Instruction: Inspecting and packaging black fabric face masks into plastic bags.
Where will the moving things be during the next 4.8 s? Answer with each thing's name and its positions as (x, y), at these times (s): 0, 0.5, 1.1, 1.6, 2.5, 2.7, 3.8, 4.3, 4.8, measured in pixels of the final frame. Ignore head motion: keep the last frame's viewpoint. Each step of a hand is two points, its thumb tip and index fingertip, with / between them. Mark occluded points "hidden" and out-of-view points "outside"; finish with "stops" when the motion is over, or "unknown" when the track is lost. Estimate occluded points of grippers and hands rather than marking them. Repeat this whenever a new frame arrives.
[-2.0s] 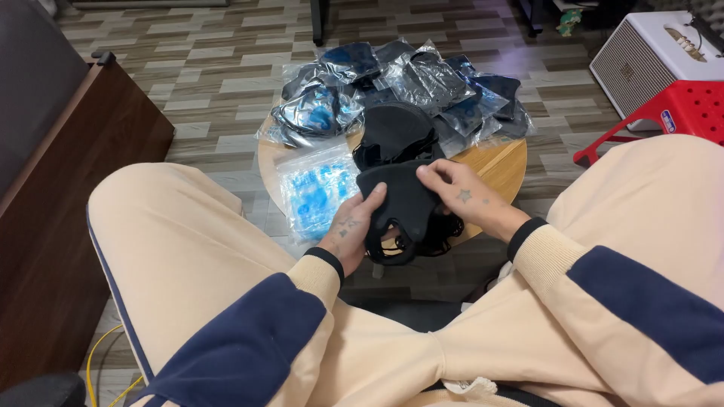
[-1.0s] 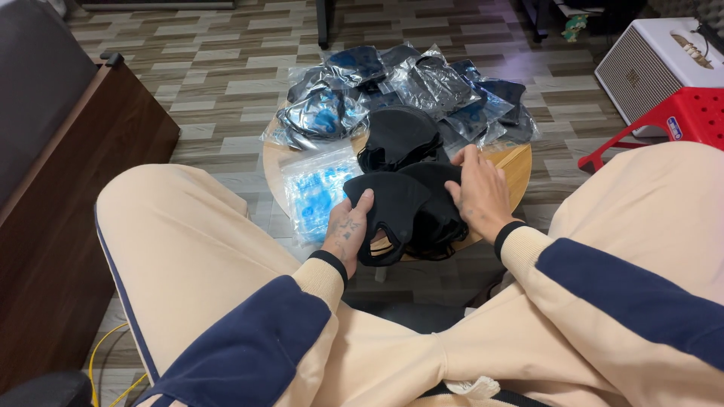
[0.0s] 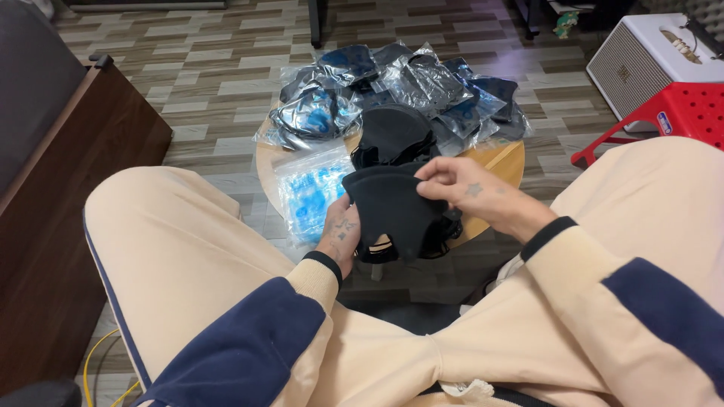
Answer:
small bunch of black face masks: (379, 203) (391, 208) (404, 201) (402, 201) (379, 203) (379, 204) (387, 209) (404, 205) (408, 206)
black face mask: hidden hidden hidden hidden (430, 186) (429, 187) (401, 199) (409, 200) hidden
left hand: (374, 177)/(359, 186) (372, 166)/(387, 186) (361, 159)/(382, 151) (391, 182)/(393, 186) (367, 182)/(362, 191) (363, 184)/(358, 192) (391, 179)/(384, 186) (383, 170)/(387, 179) (365, 165)/(385, 164)
right hand: (421, 187)/(415, 186) (424, 183)/(430, 178) (421, 176)/(412, 193) (409, 174)/(414, 190) (438, 194)/(452, 166) (443, 187)/(449, 172) (424, 188)/(433, 187) (415, 184)/(417, 197) (418, 179)/(421, 197)

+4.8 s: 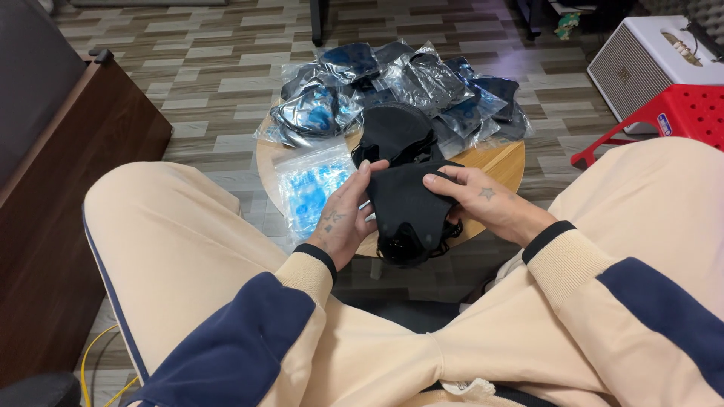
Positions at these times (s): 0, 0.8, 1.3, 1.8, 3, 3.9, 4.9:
small bunch of black face masks: (408, 203) (436, 172) (435, 174) (433, 175) (434, 155) (427, 168) (418, 158)
clear plastic bag: (313, 185) (313, 185) (328, 186) (327, 188) (347, 166) (395, 175) (397, 156)
left hand: (366, 162)/(386, 161) (350, 183)/(341, 177) (330, 186)/(310, 182) (305, 182)/(280, 182) (345, 156)/(333, 154) (406, 185)/(397, 170) (380, 161)/(364, 148)
right hand: (419, 176)/(422, 194) (446, 164)/(449, 161) (448, 166)/(452, 160) (446, 168)/(450, 162) (441, 148)/(443, 147) (416, 181)/(413, 169) (434, 170)/(429, 164)

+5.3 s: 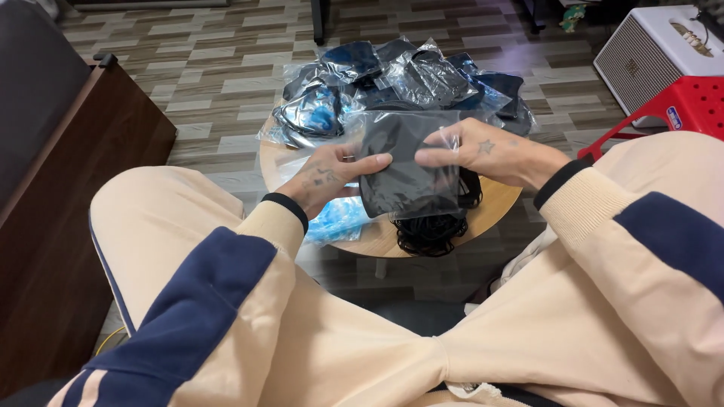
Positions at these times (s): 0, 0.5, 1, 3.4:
small bunch of black face masks: (412, 162) (394, 154) (414, 138) hidden
clear plastic bag: (402, 162) (389, 152) (411, 132) hidden
left hand: (396, 158)/(389, 156) (385, 148)/(375, 151) (400, 121)/(397, 130) (373, 149)/(376, 150)
right hand: (414, 160)/(422, 159) (439, 134)/(432, 163) (420, 174)/(417, 180) unknown

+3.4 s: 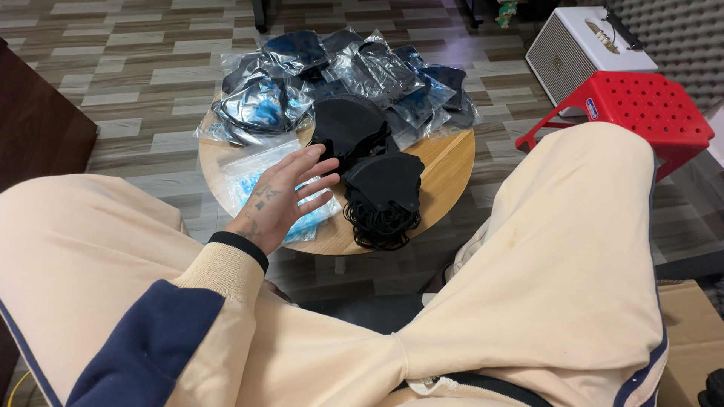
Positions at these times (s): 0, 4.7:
left hand: (320, 147)/(324, 147) (330, 136)/(339, 144)

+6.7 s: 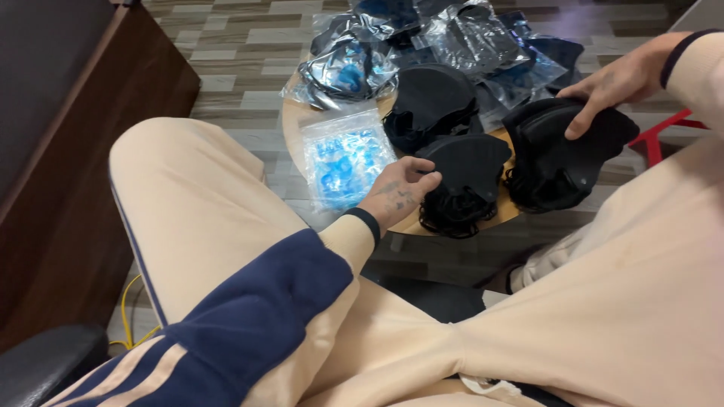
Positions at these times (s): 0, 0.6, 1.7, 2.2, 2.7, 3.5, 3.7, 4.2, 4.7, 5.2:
thick stack of black face masks: (562, 150) (540, 142) (566, 143) stops
black face mask: (466, 166) (466, 166) (466, 166) (462, 170) (443, 198) (406, 198) (409, 196) (405, 193) (403, 189) (402, 197)
black face mask: hidden hidden hidden hidden hidden (462, 163) (462, 163) (467, 161) (483, 157) (423, 186)
left hand: (439, 173)/(435, 168) (425, 175)/(425, 176) (410, 175)/(395, 208) (410, 176)/(396, 209) (451, 161)/(426, 171) (417, 166)/(395, 171) (414, 167)/(397, 171) (407, 169)/(389, 172) (393, 164)/(383, 173) (415, 169)/(414, 177)
right hand: (566, 137)/(550, 126) (543, 128)/(543, 87) (477, 185)/(492, 142) (498, 156)/(504, 144) (473, 168)/(464, 165) (482, 180)/(496, 147) (482, 183)/(498, 146) (485, 173)/(507, 147) (532, 142)/(526, 133) (462, 180)/(453, 176)

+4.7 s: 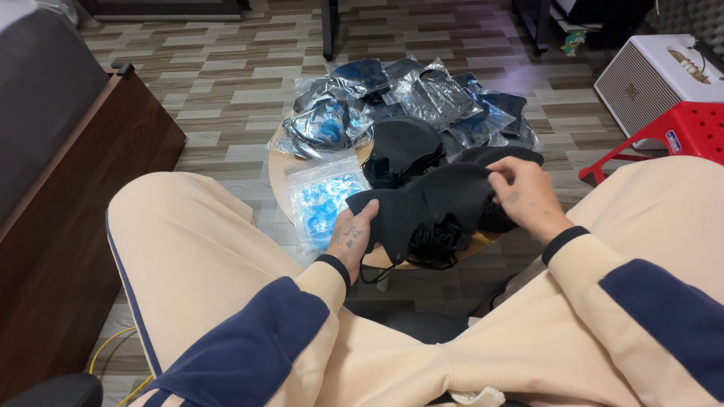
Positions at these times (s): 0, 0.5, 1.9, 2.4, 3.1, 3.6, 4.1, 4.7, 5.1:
black face mask: (387, 218) (385, 223) (414, 221) (384, 220) (381, 221) (380, 220) (382, 223) (395, 222) (407, 216)
black face mask: (455, 192) (404, 219) (420, 221) hidden hidden hidden hidden hidden hidden
black face mask: hidden hidden hidden (432, 200) (432, 200) (440, 194) (405, 221) (413, 216) (416, 213)
left hand: (376, 201)/(367, 211) (396, 205)/(396, 213) (375, 175)/(401, 175) (377, 201)/(370, 215) (374, 204)/(370, 216) (372, 203)/(367, 216) (392, 193)/(388, 206) (380, 182)/(411, 207) (373, 168)/(395, 168)
right hand: (494, 177)/(488, 170) (437, 212)/(430, 209) (427, 203)/(419, 214) (441, 206)/(442, 196) (449, 208)/(458, 175) (468, 170)/(465, 167) (436, 206)/(426, 204) (432, 210)/(435, 207) (432, 201)/(422, 208)

